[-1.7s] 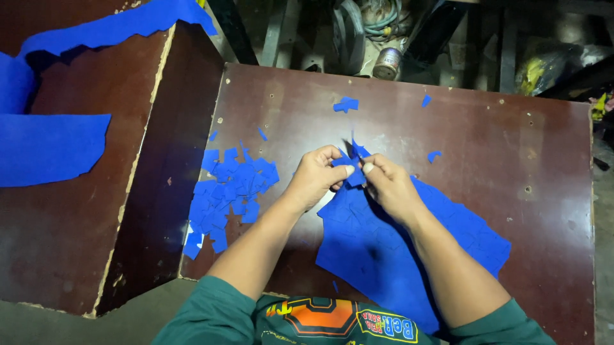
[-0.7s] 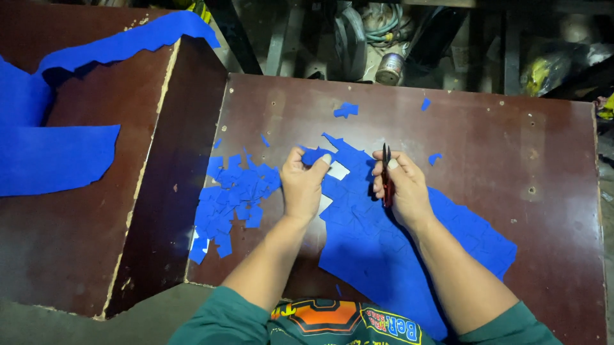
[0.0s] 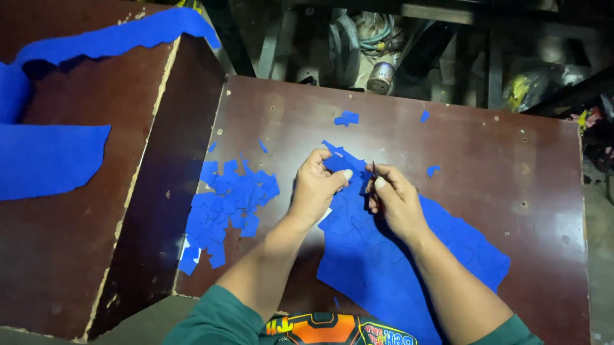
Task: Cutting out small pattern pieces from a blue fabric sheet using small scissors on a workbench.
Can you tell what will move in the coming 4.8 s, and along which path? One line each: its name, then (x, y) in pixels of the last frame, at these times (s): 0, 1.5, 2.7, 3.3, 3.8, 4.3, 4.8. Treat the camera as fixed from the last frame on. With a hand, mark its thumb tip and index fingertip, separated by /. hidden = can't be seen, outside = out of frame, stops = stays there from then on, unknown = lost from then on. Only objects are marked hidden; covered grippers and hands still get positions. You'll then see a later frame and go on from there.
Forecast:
small red-handled scissors: (373, 178) (371, 187) (364, 189) stops
small blue fabric pattern piece: (343, 168) (357, 175) (355, 166) (360, 164) (364, 166) (365, 168) (361, 164)
left hand: (351, 173)/(342, 162) (348, 181)/(350, 186) (342, 173)/(347, 166) (345, 173)/(352, 163) (352, 174)/(352, 168) stops
right hand: (378, 182)/(366, 170) (377, 189)/(363, 188) (370, 190)/(356, 189) (370, 192)/(357, 191) (365, 191)/(355, 192) stops

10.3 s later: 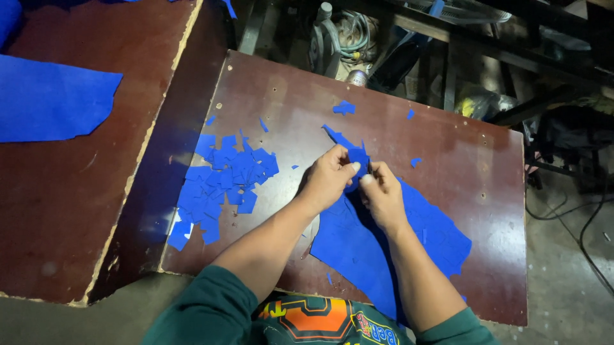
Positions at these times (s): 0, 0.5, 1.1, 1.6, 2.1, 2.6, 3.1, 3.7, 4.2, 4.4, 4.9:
small red-handled scissors: (369, 171) (370, 176) (363, 177) (363, 177) (360, 175) (359, 174) (361, 174) (360, 173) (382, 178) (379, 170) (366, 177)
small blue fabric pattern piece: (358, 159) (339, 154) (351, 160) (351, 162) (352, 164) (354, 164) (354, 163) (353, 163) (361, 170) (359, 170) (353, 161)
left hand: (357, 166)/(356, 165) (343, 157)/(348, 151) (350, 163)/(352, 155) (353, 162)/(352, 155) (355, 164)/(354, 159) (356, 166)/(355, 162) (354, 164)/(353, 160) (354, 165)/(353, 161) (351, 168)/(363, 161) (355, 174)/(363, 156) (350, 161)/(349, 163)
right hand: (365, 176)/(359, 173) (373, 173)/(362, 170) (367, 176)/(355, 173) (369, 172)/(357, 172) (364, 172)/(353, 177) (365, 173)/(357, 176) (365, 172)/(356, 177) (365, 171)/(355, 175) (389, 165)/(377, 161) (364, 176)/(371, 162) (371, 173)/(358, 168)

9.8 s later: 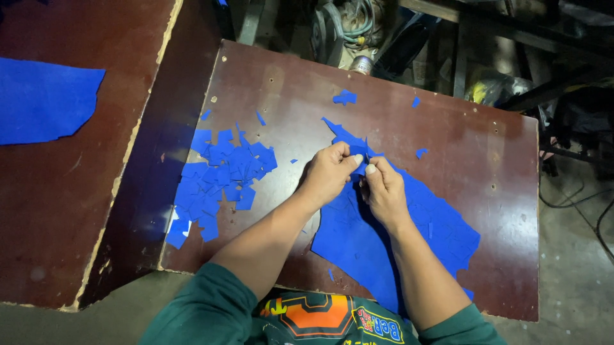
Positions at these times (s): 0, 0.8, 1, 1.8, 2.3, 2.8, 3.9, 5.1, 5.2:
small red-handled scissors: (366, 166) (367, 165) (367, 165) (390, 162) (382, 173) (365, 168) (367, 165) stops
left hand: (358, 159)/(354, 165) (358, 156)/(357, 163) (359, 158)/(358, 165) (363, 171)/(364, 156) (352, 156)/(352, 154) (351, 149)/(351, 149) (353, 151)/(353, 151) (356, 161)/(357, 160) (354, 161)/(357, 160)
right hand: (370, 165)/(361, 173) (371, 163)/(361, 171) (372, 164)/(360, 169) (373, 166)/(380, 158) (386, 159)/(375, 154) (369, 166)/(355, 169) (369, 165)/(359, 170) stops

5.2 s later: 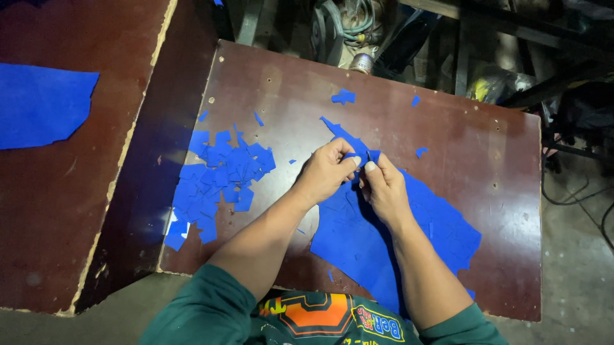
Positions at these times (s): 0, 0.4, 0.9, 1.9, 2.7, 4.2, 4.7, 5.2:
small red-handled scissors: (366, 163) (390, 173) (387, 161) (367, 169) (362, 168) stops
small blue fabric pattern piece: (360, 157) (357, 152) (364, 165) (348, 150) stops
tiny blue fabric scrap: hidden (398, 149) (392, 146) (420, 151) stops
left hand: (353, 162)/(356, 161) (350, 152)/(355, 152) (355, 162)/(367, 156) (349, 149)/(349, 149) (349, 156)/(352, 161) stops
right hand: (370, 163)/(360, 171) (400, 153)/(382, 149) (370, 167)/(377, 150) (371, 166)/(357, 163) (365, 167)/(353, 172) stops

